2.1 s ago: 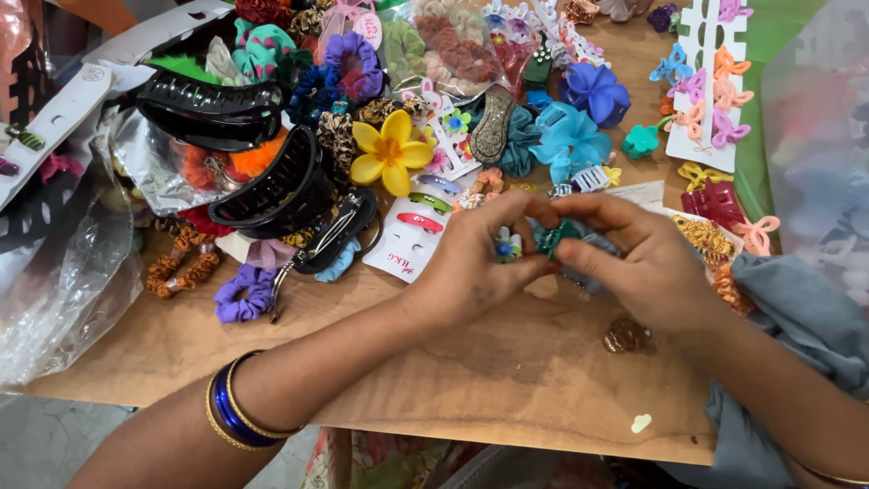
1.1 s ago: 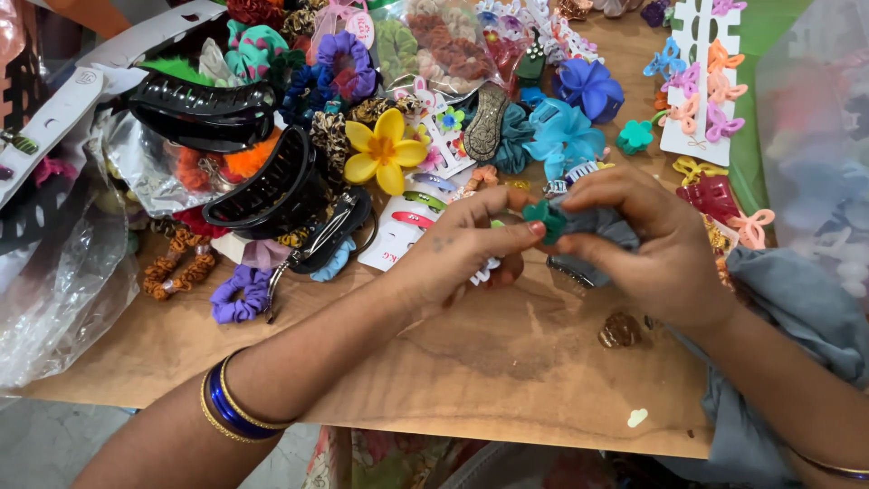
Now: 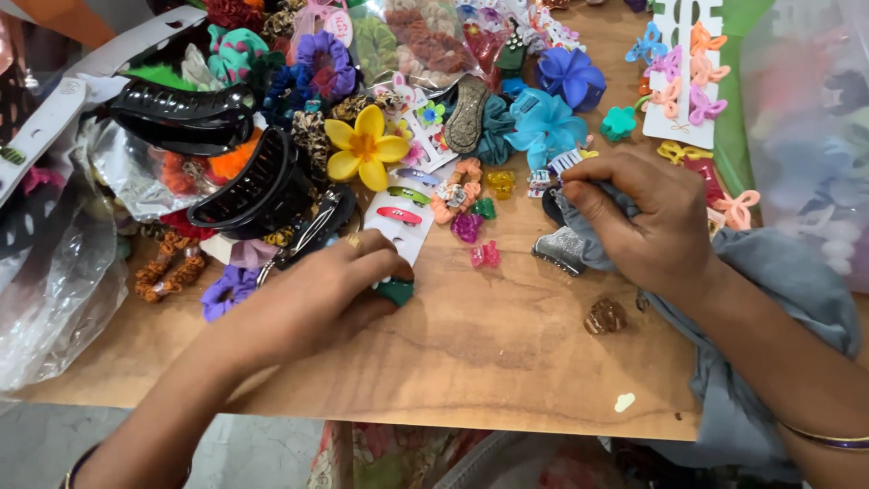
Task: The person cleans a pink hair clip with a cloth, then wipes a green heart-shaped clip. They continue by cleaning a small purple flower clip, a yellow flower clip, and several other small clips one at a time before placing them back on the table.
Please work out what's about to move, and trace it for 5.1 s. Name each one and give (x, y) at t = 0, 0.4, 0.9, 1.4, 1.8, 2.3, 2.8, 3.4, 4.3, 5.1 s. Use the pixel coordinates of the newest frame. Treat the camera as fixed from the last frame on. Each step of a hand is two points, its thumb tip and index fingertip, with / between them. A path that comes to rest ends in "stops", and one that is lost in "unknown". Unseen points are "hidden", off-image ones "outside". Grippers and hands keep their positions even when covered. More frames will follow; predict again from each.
grey cleaning cloth: (592, 224) (591, 227) (585, 216) (585, 208) (564, 218) (535, 237) (555, 247) (538, 221) (561, 252) (571, 240)
dark teal flower-shaped clip: (395, 289) (375, 291) (371, 287) (366, 282) stops
translucent purple claw clip: (467, 227) (467, 227) (467, 227) (493, 204) (531, 221) (529, 230) (527, 238) (525, 221) hidden (539, 227)
left hand: (391, 318)/(406, 279) (381, 319)/(383, 265) (452, 228)/(472, 193) (479, 220)/(484, 203) (520, 231)/(529, 226) (509, 224)/(523, 222) (537, 250)/(540, 242) (521, 233)/(506, 199) (531, 232)/(537, 204) (534, 241)/(531, 194)
right hand: (570, 188)/(574, 176) (566, 192)/(569, 176) (564, 195)/(573, 172) (581, 181)/(585, 164) (573, 196)/(570, 182) (547, 234)/(511, 199) (558, 222)/(549, 208) (544, 235)/(525, 199) (554, 226)/(546, 215) (566, 208)/(554, 200)

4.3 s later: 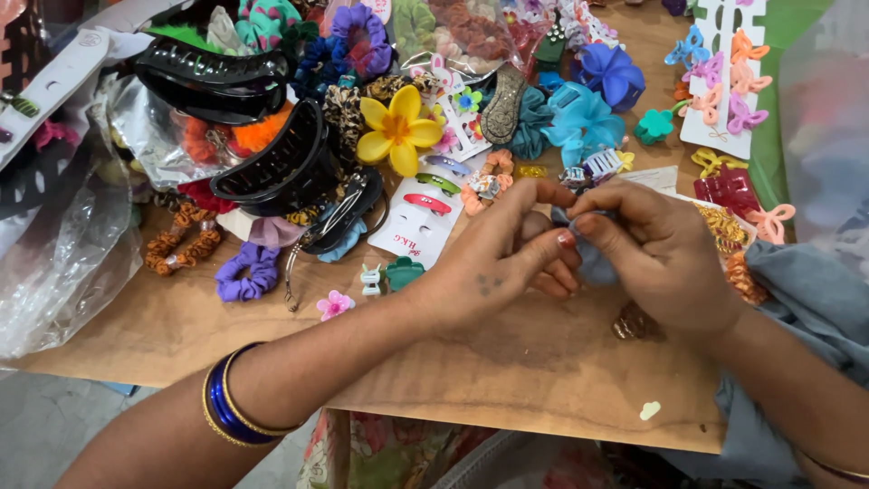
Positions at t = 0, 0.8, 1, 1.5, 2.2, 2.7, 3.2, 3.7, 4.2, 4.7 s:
grey cleaning cloth: (591, 255) (601, 243) (584, 235) (606, 231) (641, 226) (651, 233) (624, 217) (570, 243) (571, 247) (581, 238)
translucent purple claw clip: hidden (571, 228) (556, 218) (563, 230) (547, 199) (462, 287) hidden hidden hidden hidden
left hand: (565, 233)/(570, 204) (566, 242)/(564, 193) (559, 238)/(559, 188) (558, 242)/(576, 195) (535, 216)/(556, 189) (456, 304)/(455, 273) (506, 252)/(509, 226) (542, 237)/(533, 210) (549, 243)/(551, 198) (557, 237)/(567, 193)
right hand: (585, 228)/(577, 217) (599, 211)/(585, 202) (587, 235)/(566, 199) (602, 222)/(592, 201) (617, 206)/(621, 203) (632, 180)/(637, 182) (635, 178)/(628, 162) (597, 248)/(565, 231) (599, 247)/(556, 219) (578, 247)/(564, 211)

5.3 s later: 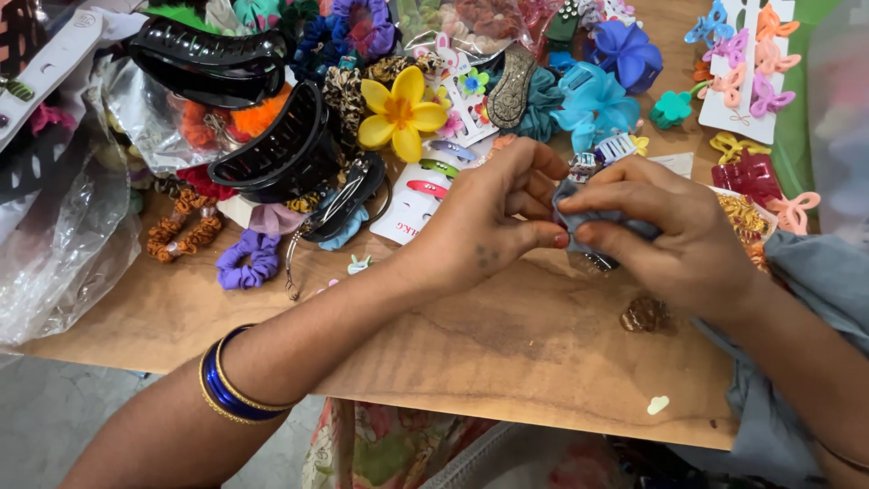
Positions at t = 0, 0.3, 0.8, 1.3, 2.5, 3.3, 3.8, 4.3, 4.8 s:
grey cleaning cloth: (592, 221) (600, 229) (594, 250) (597, 231) (665, 257) (630, 274) (611, 240) (595, 235) (611, 241)
translucent pink claw clip: hidden hidden (569, 231) (553, 238) hidden (453, 241) stops
translucent brown claw clip: (644, 314) (644, 314) (644, 314) (644, 314) (644, 314) (586, 284) (563, 249) hidden hidden
left hand: (563, 233)/(562, 176) (564, 241)/(560, 183) (570, 254)/(577, 216) (555, 255)/(559, 200) (484, 220)/(499, 220) (585, 276)/(582, 239) (567, 236)/(557, 209) (558, 221)/(552, 204) (569, 228)/(549, 189)
right hand: (585, 235)/(570, 201) (581, 245)/(574, 214) (587, 225)/(594, 216) (577, 253)/(571, 221) (624, 282)/(613, 246) (605, 320)/(598, 273) (586, 248)/(581, 226) (579, 238)/(580, 220) (569, 260)/(596, 239)

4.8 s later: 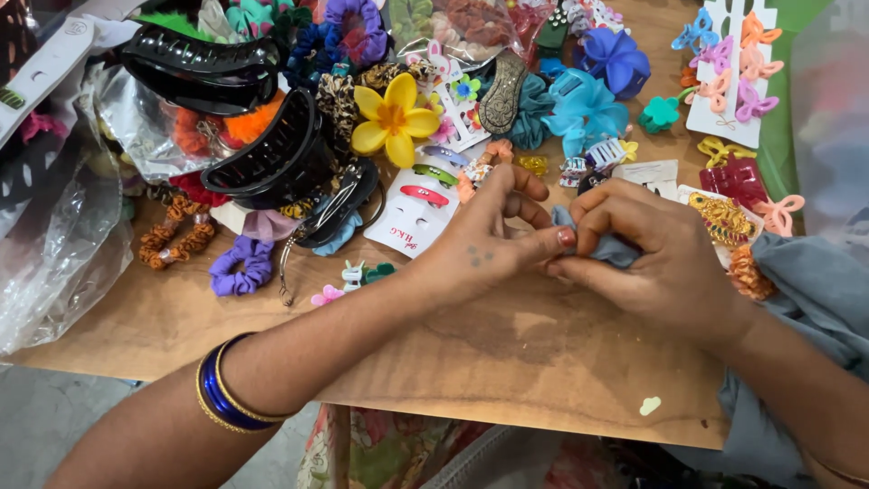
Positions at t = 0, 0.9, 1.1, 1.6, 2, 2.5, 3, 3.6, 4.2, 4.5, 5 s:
grey cleaning cloth: (606, 247) (606, 230) (617, 235) (614, 237) (630, 212) (570, 247) (616, 201) (559, 176) (522, 185) (553, 196) (550, 227)
translucent brown claw clip: hidden (578, 221) (576, 215) (561, 217) (535, 222) (500, 229) (464, 235) stops
small white and orange patterned clip: (484, 176) (484, 176) (484, 176) hidden hidden hidden (489, 176) (493, 163) (499, 185) (520, 191) (527, 204)
left hand: (565, 234)/(545, 196) (563, 231)/(551, 227) (566, 229)/(561, 215) (566, 239)/(561, 207) (471, 251)/(501, 219) (497, 195)/(497, 178) (488, 185)/(507, 152) (495, 181)/(489, 152) (499, 204)/(501, 172) (508, 208)/(512, 175) (512, 220)/(516, 196)
right hand: (564, 266)/(591, 245) (585, 240)/(570, 194) (589, 236)/(586, 198) (582, 240)/(586, 216) (595, 211)/(605, 194) (570, 256)/(565, 233) (596, 212)/(623, 187) (557, 166)/(562, 142) (528, 212)/(532, 194) (532, 209)/(535, 178) (542, 195)/(550, 191)

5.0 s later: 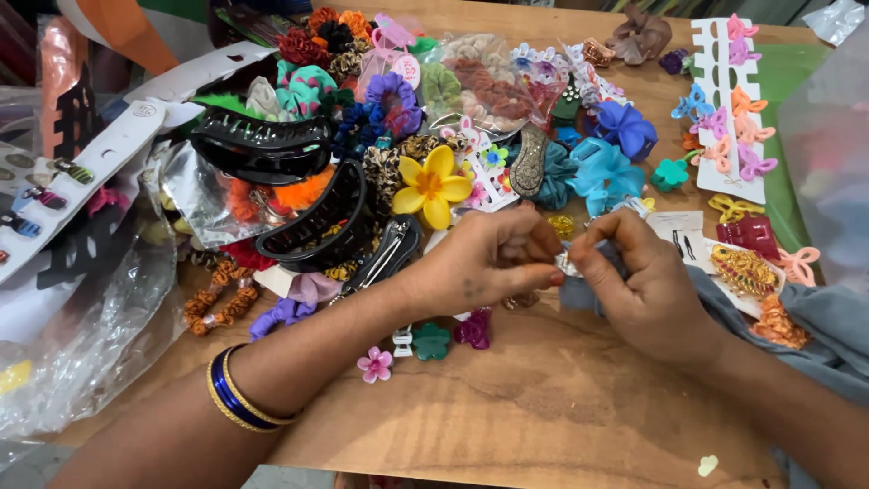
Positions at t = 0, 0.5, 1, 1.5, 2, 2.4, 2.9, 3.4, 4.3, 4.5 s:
grey cleaning cloth: (587, 283) (586, 268) (581, 262) (603, 263) (591, 279) (831, 332) (615, 249) (580, 240) (602, 258) (555, 253)
small white and orange patterned clip: (565, 262) (555, 258) (552, 265) (548, 272) (546, 275) (540, 279) (533, 284) (529, 294) (522, 314) (522, 314)
tiny translucent green clip: (555, 253) (555, 253) (555, 253) (555, 253) (555, 253) (555, 253) (555, 253) (548, 252) (534, 251) (535, 250)
left hand: (552, 277)/(554, 255) (547, 273)/(541, 245) (549, 273)/(548, 236) (544, 293)/(543, 245) (541, 296)/(543, 259) (536, 298)/(536, 282) (520, 298)/(533, 283) (533, 314)/(507, 310) (533, 271)/(529, 261) (537, 268)/(537, 261)
right hand: (577, 254)/(584, 249) (577, 275)/(558, 246) (575, 286)/(561, 246) (582, 259)/(579, 242) (575, 281)/(576, 260) (589, 265)/(570, 239) (580, 258)/(588, 237) (589, 266)/(569, 226) (574, 259)/(578, 242) (567, 276)/(562, 266)

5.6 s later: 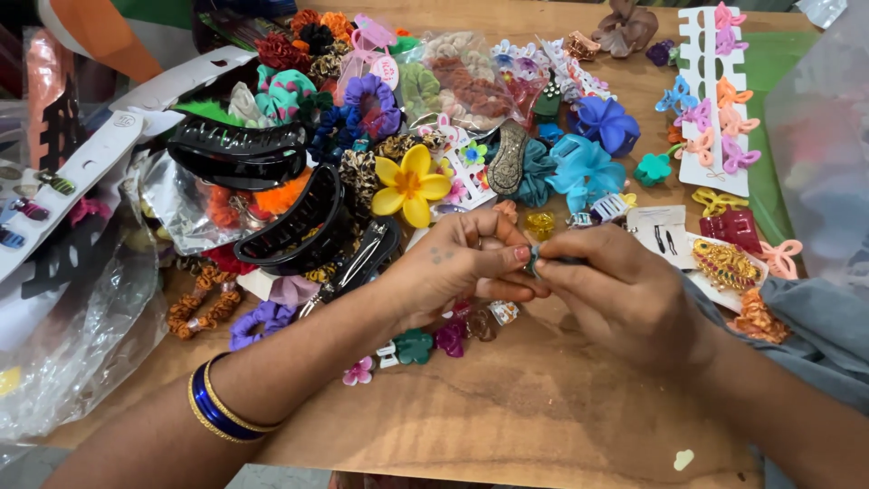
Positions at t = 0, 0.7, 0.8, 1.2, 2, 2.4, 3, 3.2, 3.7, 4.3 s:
grey cleaning cloth: (557, 259) (594, 256) (608, 245) (817, 326) (598, 230) (572, 263) (595, 268) (575, 275) (577, 266) (567, 262)
tiny translucent green clip: (532, 255) (532, 252) (535, 266) (516, 278) (484, 297) (484, 297) hidden hidden hidden hidden
small translucent yellow clip: (539, 225) (539, 225) (539, 225) (544, 229) (531, 244) (533, 256) (543, 266) (543, 281) (540, 274) (530, 260)
left hand: (525, 250)/(526, 250) (523, 254)/(519, 249) (524, 273)/(521, 263) (514, 293)/(499, 278) (527, 253)/(527, 237) (530, 270)/(521, 250) (540, 285)/(538, 257) (539, 298)/(536, 265) (541, 294)/(530, 246) (532, 278)/(535, 240)
right hand: (553, 278)/(549, 262) (595, 228)/(587, 211) (606, 211)/(599, 193) (575, 247)/(557, 228) (584, 239)/(595, 219) (559, 281)/(539, 245) (587, 226)/(590, 216) (564, 246)/(562, 239) (551, 266)/(553, 255) (552, 275)/(540, 249)

